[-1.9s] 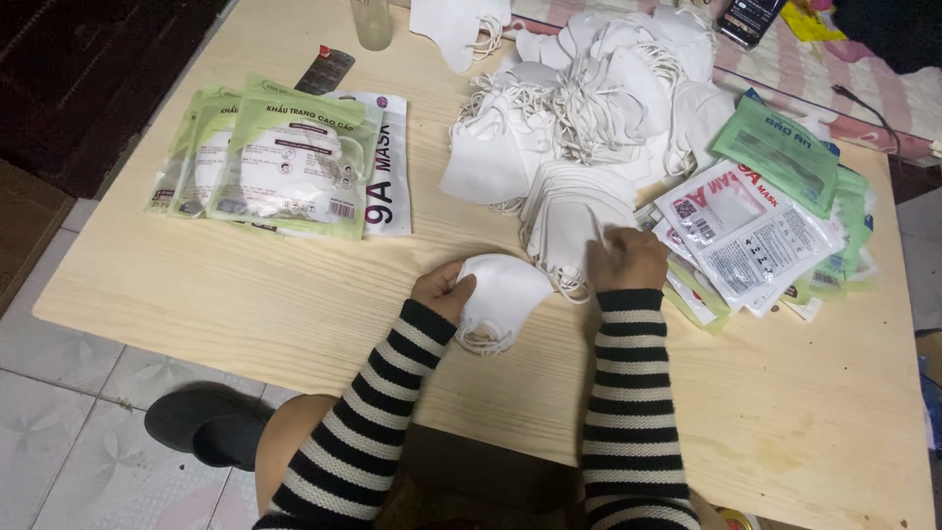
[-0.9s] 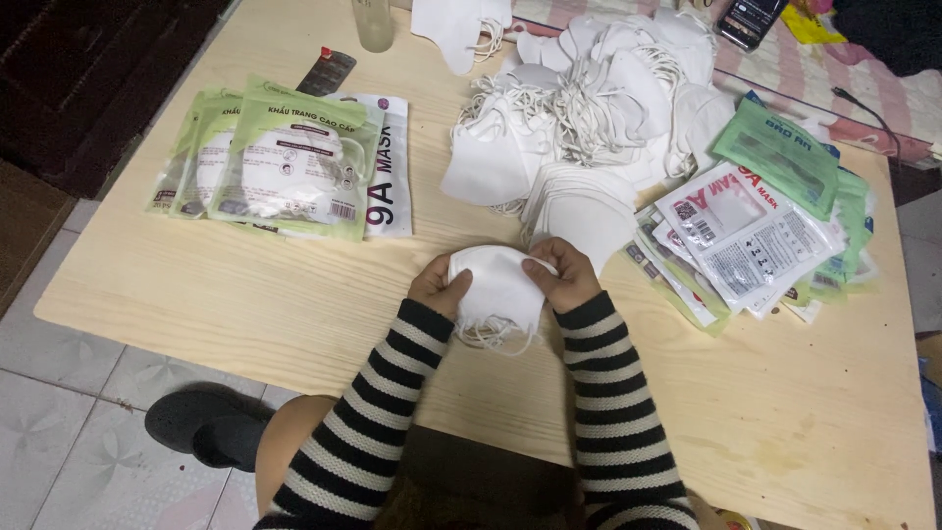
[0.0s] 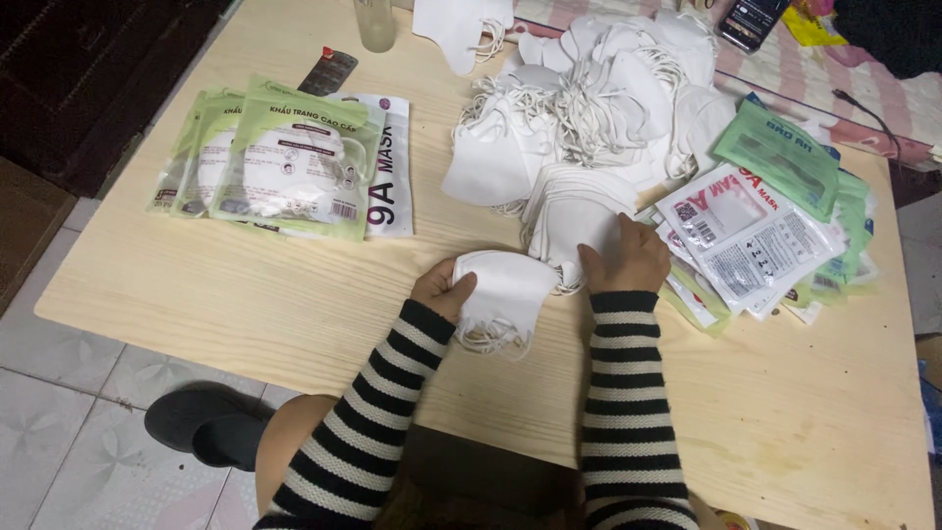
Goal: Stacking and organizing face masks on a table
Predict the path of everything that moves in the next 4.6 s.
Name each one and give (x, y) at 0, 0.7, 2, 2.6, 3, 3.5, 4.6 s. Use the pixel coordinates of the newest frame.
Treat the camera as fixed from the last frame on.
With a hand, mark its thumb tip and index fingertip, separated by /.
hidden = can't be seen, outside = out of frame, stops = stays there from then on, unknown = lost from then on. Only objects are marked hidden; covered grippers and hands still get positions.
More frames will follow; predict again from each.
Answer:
white folded face mask: hidden hidden (578, 231) (589, 230) (531, 268) hidden hidden
white folded face mask: hidden hidden hidden hidden hidden (574, 224) (522, 296)
right hand: (582, 245)/(624, 216) (647, 230)/(648, 228) (581, 242)/(622, 210) (626, 228)/(638, 227) (553, 246)/(559, 241) (566, 238)/(582, 227) (533, 274)/(542, 267)

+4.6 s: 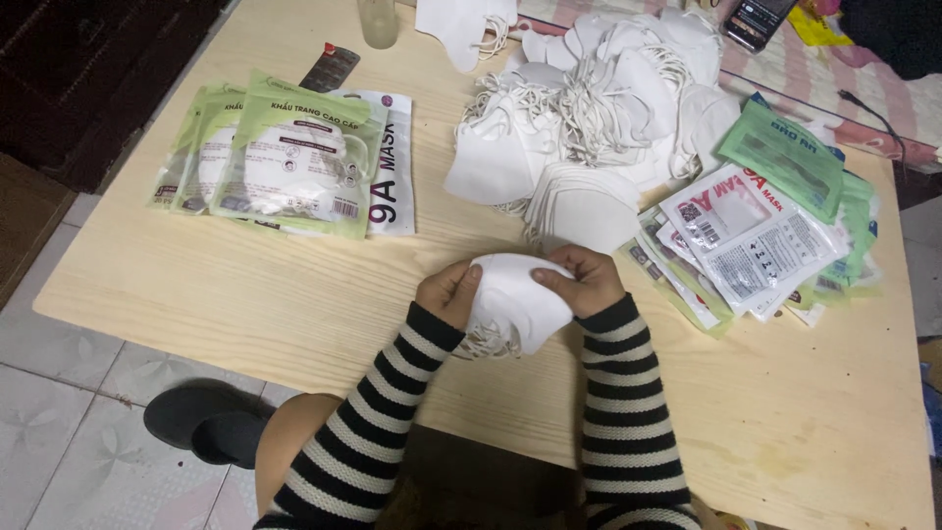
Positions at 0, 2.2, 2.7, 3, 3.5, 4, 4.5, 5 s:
stack of white face masks: (511, 305) (484, 309) (450, 301) (476, 308) (495, 309) (502, 309) (496, 310) (515, 319)
white folded face mask: (587, 219) (503, 294) (469, 288) (496, 296) hidden hidden hidden hidden
white folded face mask: hidden hidden hidden hidden (582, 226) (582, 226) (575, 323) (523, 323)
right hand: (535, 274)/(545, 267) (514, 273)/(520, 260) (478, 264)/(482, 247) (510, 272)/(513, 262) (565, 236)/(569, 223) (593, 230)/(610, 207) (588, 298)/(599, 284) (539, 294)/(545, 285)

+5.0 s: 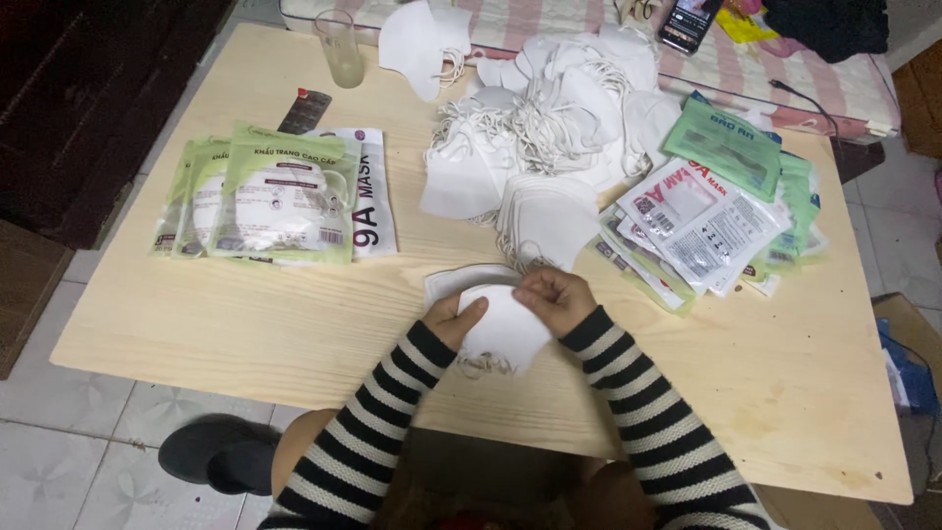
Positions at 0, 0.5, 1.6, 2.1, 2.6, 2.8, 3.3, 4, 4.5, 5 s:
stack of white face masks: (495, 319) (485, 313) (487, 314) (487, 315) (489, 314) (488, 315) (473, 318) (489, 314) stops
white folded face mask: (556, 225) (556, 225) (495, 314) hidden hidden hidden hidden hidden hidden hidden
white folded face mask: hidden hidden (546, 225) (546, 225) (542, 227) (540, 229) (522, 287) hidden hidden hidden
left hand: (493, 286)/(493, 309) (473, 279)/(477, 291) (475, 286)/(482, 293) (469, 287)/(475, 293) (470, 286)/(474, 294) (471, 286)/(475, 295) (463, 281)/(470, 291) (468, 282)/(474, 287) stops
right hand: (515, 295)/(520, 286) (543, 245)/(565, 202) (506, 293)/(509, 284) (543, 242)/(563, 200) (553, 239)/(564, 226) (560, 228)/(567, 218) (538, 268)/(539, 255) (534, 246)/(544, 232) (547, 237)/(565, 210) (547, 236)/(563, 215)

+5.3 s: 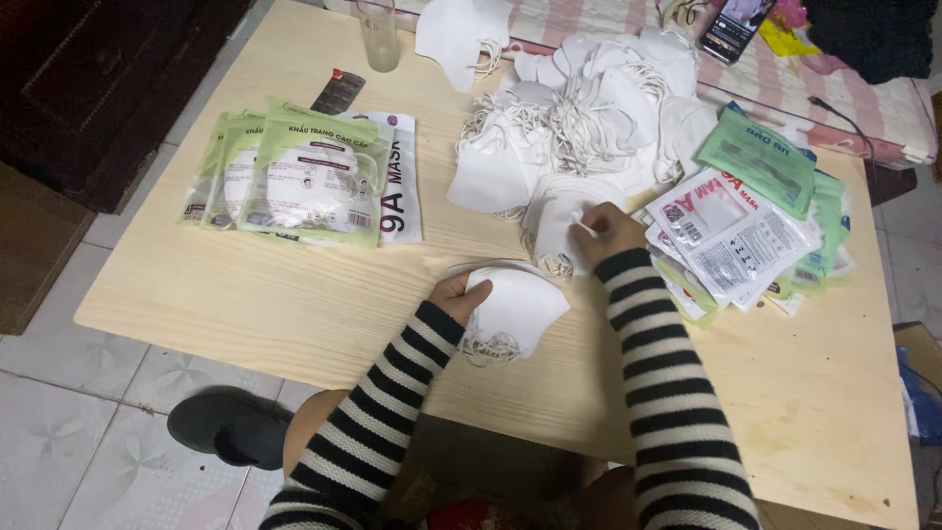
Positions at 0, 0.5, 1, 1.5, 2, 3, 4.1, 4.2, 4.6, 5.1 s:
white folded face mask: (565, 228) (519, 305) hidden hidden hidden hidden hidden hidden hidden hidden
white folded face mask: hidden hidden hidden hidden hidden hidden (571, 223) (571, 223) (574, 220) (554, 261)
left hand: (494, 278)/(495, 284) (487, 273)/(492, 280) (494, 280)/(496, 278) (488, 289)/(498, 260) (493, 291)/(504, 272) (484, 285)/(499, 276) (484, 273)/(488, 273) (484, 273)/(490, 277) (484, 274)/(489, 272) (476, 261)/(490, 259)
right hand: (572, 228)/(585, 223) (525, 295)/(534, 290) (533, 266)/(542, 259) (571, 239)/(612, 209) (574, 242)/(616, 203) (601, 235)/(609, 225) (581, 238)/(608, 207) (581, 240)/(610, 207) (585, 239)/(618, 202) (584, 246)/(583, 235)

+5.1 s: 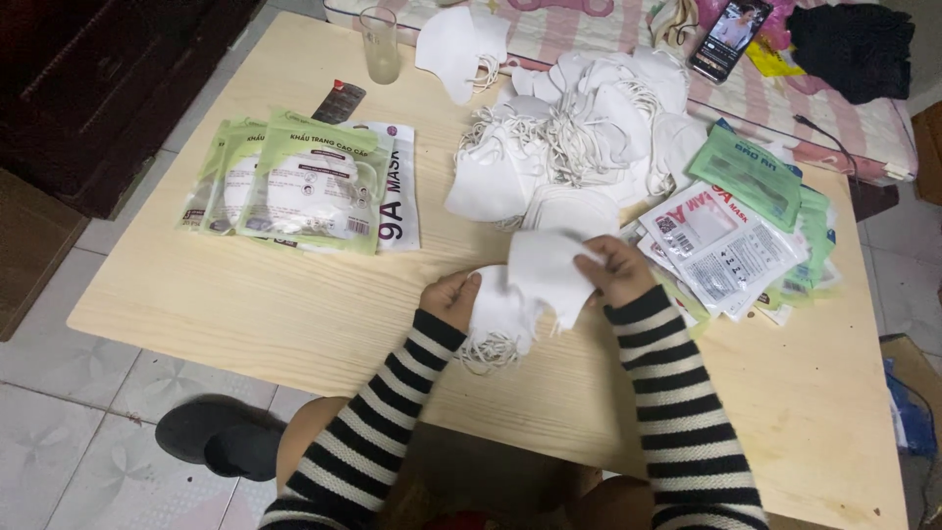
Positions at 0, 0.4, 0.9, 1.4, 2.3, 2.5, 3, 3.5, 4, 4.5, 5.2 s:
white folded face mask: (551, 272) (513, 304) hidden hidden hidden hidden hidden hidden hidden hidden hidden
white folded face mask: hidden (570, 228) (570, 228) (571, 232) (522, 310) (518, 310) hidden hidden hidden hidden hidden
white folded face mask: hidden hidden hidden hidden (571, 229) (571, 229) (571, 229) (572, 241) (514, 308) hidden hidden
white folded face mask: hidden hidden hidden hidden hidden hidden hidden hidden (567, 227) (567, 227) (560, 261)
left hand: (474, 271)/(488, 270) (482, 272)/(493, 269) (476, 274)/(486, 272) (477, 281)/(484, 290) (486, 274)/(498, 285) (491, 289)/(496, 289) (492, 289)/(496, 290) (481, 289)/(488, 288) (482, 277)/(489, 278) (485, 288)/(489, 283) (480, 286)/(486, 281)
right hand: (580, 257)/(579, 247) (532, 284)/(534, 280) (564, 249)/(600, 212) (597, 232)/(602, 226) (536, 302)/(545, 304) (536, 294)/(541, 288) (566, 241)/(603, 212) (615, 227)/(619, 221) (545, 283)/(546, 278) (564, 245)/(601, 209) (593, 246)/(599, 246)

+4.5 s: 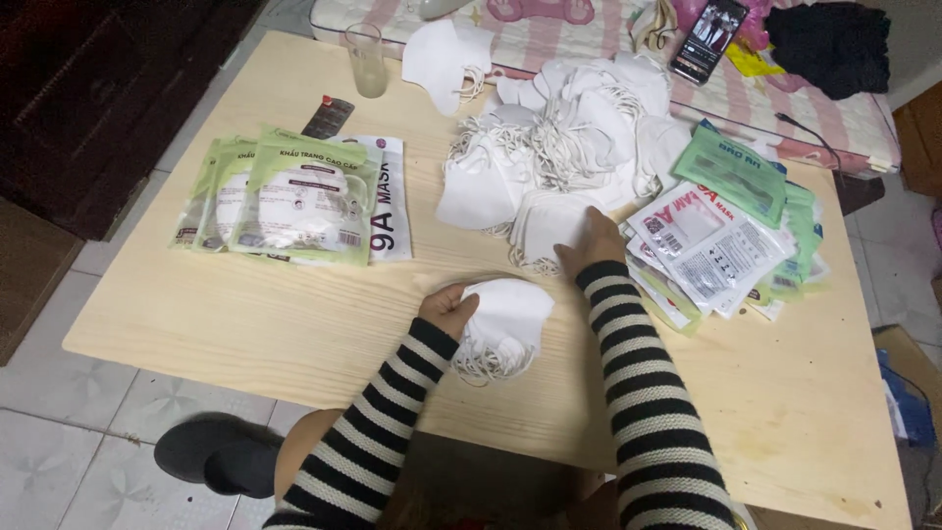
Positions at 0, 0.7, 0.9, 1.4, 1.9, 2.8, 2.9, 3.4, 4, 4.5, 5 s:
white folded face mask: (553, 231) (552, 263) (524, 300) hidden hidden hidden hidden hidden hidden hidden hidden
white folded face mask: hidden hidden (557, 223) (557, 223) (559, 226) (517, 316) hidden hidden hidden hidden hidden
white folded face mask: hidden hidden hidden hidden hidden (561, 220) (561, 220) (551, 226) (530, 312) hidden hidden
right hand: (555, 247)/(590, 211) (583, 247)/(588, 247) (551, 277)/(557, 276) (562, 242)/(572, 232) (583, 234)/(596, 215) (540, 258)/(542, 257) (566, 238)/(569, 231) (582, 220)/(591, 210) (544, 288)/(549, 281) (557, 235)/(575, 203) (571, 234)/(585, 210)

